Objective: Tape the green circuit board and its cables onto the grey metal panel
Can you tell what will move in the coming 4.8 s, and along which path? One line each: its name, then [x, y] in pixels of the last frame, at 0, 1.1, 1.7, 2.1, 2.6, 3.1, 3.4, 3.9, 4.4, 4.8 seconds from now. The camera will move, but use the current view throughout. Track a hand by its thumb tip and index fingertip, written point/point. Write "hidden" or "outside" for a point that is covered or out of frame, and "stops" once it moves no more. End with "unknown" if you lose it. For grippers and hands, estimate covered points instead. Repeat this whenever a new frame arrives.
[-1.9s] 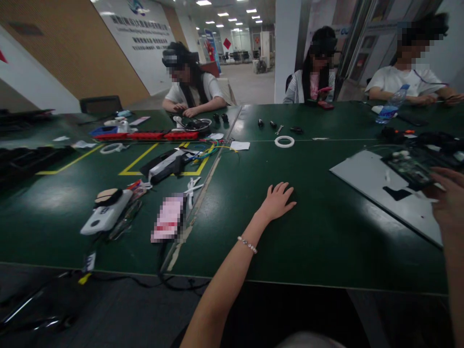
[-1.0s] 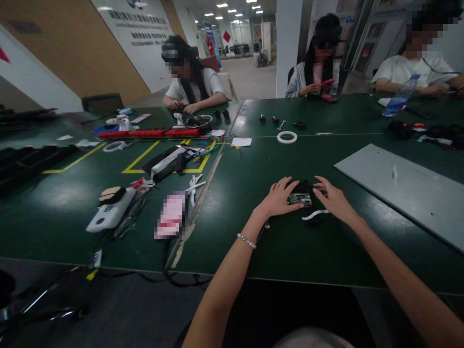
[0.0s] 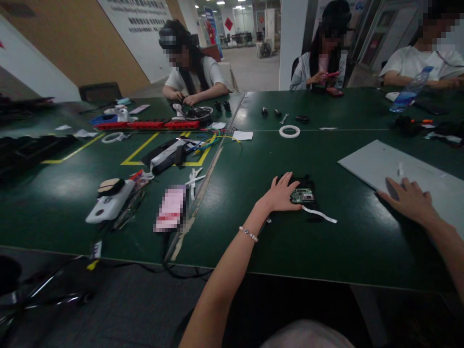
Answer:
green circuit board in black frame with cables: [302, 193] [293, 182] [287, 175] [290, 179] [294, 182] [292, 189] [269, 191] [316, 179] [332, 183] [329, 183]
grey metal panel: [413, 188] [403, 201] [368, 202] [368, 202] [362, 201] [338, 210] stops
white tape strip: [400, 170] [400, 170] [400, 170] [325, 183] [319, 187] [311, 191] [304, 196] stops
left hand: [303, 208]/[301, 183] [292, 193]/[296, 178] [285, 186]/[287, 171] [288, 192]/[289, 177] [291, 195]/[294, 178] [287, 200]/[292, 182] [269, 206]/[268, 185] [312, 193]/[314, 170] [327, 193]/[330, 176] [323, 233]/[334, 219]
right hand: [382, 193]/[388, 179] [360, 213]/[358, 192] [335, 198]/[332, 180] [327, 185]/[326, 177] [318, 196]/[313, 186] [294, 213]/[289, 209] [297, 211]/[294, 186] [349, 177]/[334, 173] [341, 184]/[340, 175] [343, 185]/[343, 176]

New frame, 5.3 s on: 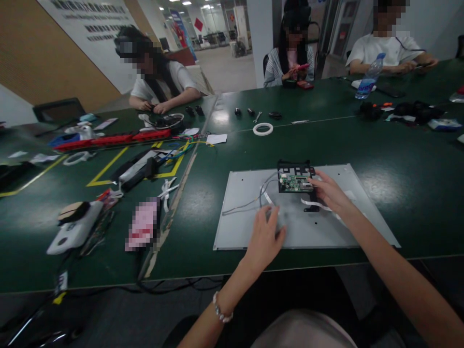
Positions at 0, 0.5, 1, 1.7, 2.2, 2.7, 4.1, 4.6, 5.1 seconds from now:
green circuit board in black frame with cables: [296, 181] [298, 182] [293, 189] [290, 194] [290, 194] [290, 195] stops
white tape strip: [268, 198] [276, 212] [259, 192] [261, 184] [264, 189] [262, 196] [262, 199] [258, 198] [258, 198]
left hand: [283, 228]/[280, 207] [280, 213]/[287, 213] [263, 191]/[266, 183] [264, 187]/[266, 180] [268, 192]/[269, 185] [266, 204]/[267, 193] [264, 223]/[270, 204] [294, 229]/[295, 212] [305, 228]/[307, 211]
right hand: [308, 180]/[307, 172] [308, 180]/[308, 172] [306, 185]/[306, 179] [304, 191]/[305, 175] [306, 192]/[303, 180] [305, 192]/[302, 181] [305, 191]/[302, 181] [327, 217]/[329, 218] [330, 214]/[330, 215]

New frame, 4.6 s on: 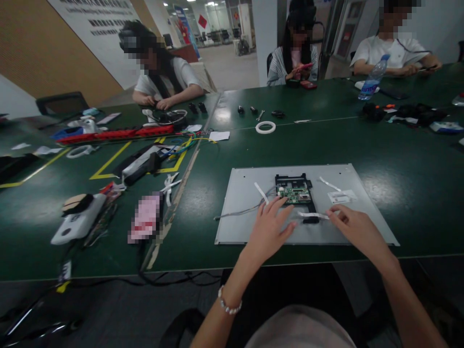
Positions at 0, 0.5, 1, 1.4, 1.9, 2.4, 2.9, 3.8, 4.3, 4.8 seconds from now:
white tape strip: [331, 185] [331, 185] [331, 185] [331, 185] [332, 187] [315, 171] [308, 180] [304, 181] stops
left hand: [295, 225]/[296, 208] [305, 224]/[308, 208] [318, 232]/[313, 212] [319, 234]/[310, 211] [319, 235]/[310, 212] [312, 228]/[310, 208] [298, 180]/[299, 175] [296, 181]/[295, 177] [298, 183]/[294, 175] [287, 176]/[287, 165]
right hand: [327, 215]/[329, 216] [330, 212]/[331, 213] [320, 209]/[327, 214] [333, 205]/[338, 201] [347, 194]/[353, 194] [334, 179]/[332, 176] [319, 184]/[315, 181] [317, 192]/[319, 187] [316, 203]/[308, 189] [320, 213]/[314, 193]

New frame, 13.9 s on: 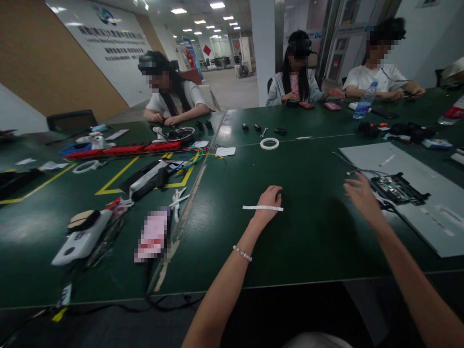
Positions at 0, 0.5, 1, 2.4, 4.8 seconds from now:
green circuit board in black frame with cables: [396, 189] [396, 189] [366, 174] [299, 210] [299, 210]
grey metal panel: [410, 190] [410, 190] [410, 190] hidden [361, 191]
white tape strip: [387, 160] [387, 160] [387, 160] [387, 160] [324, 166]
white tape strip: [262, 208] [266, 210] [266, 211] [271, 213] [270, 215]
left hand: [281, 195]/[285, 189] [282, 197]/[286, 193] [282, 198]/[286, 194] [295, 208]/[298, 195] [300, 223]/[294, 205]

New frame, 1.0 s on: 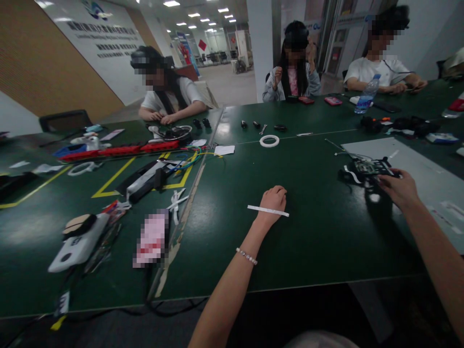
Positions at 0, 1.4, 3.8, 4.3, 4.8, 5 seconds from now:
green circuit board in black frame with cables: [371, 171] [303, 210] stops
grey metal panel: [412, 185] hidden [365, 188] stops
white tape strip: [392, 155] [392, 155] [327, 163] [377, 167] [439, 171] [429, 168]
left hand: [285, 197]/[288, 193] [298, 208]/[300, 194] [304, 224]/[297, 204] [304, 223]/[297, 204] [305, 224]/[298, 204] [307, 224]/[300, 204]

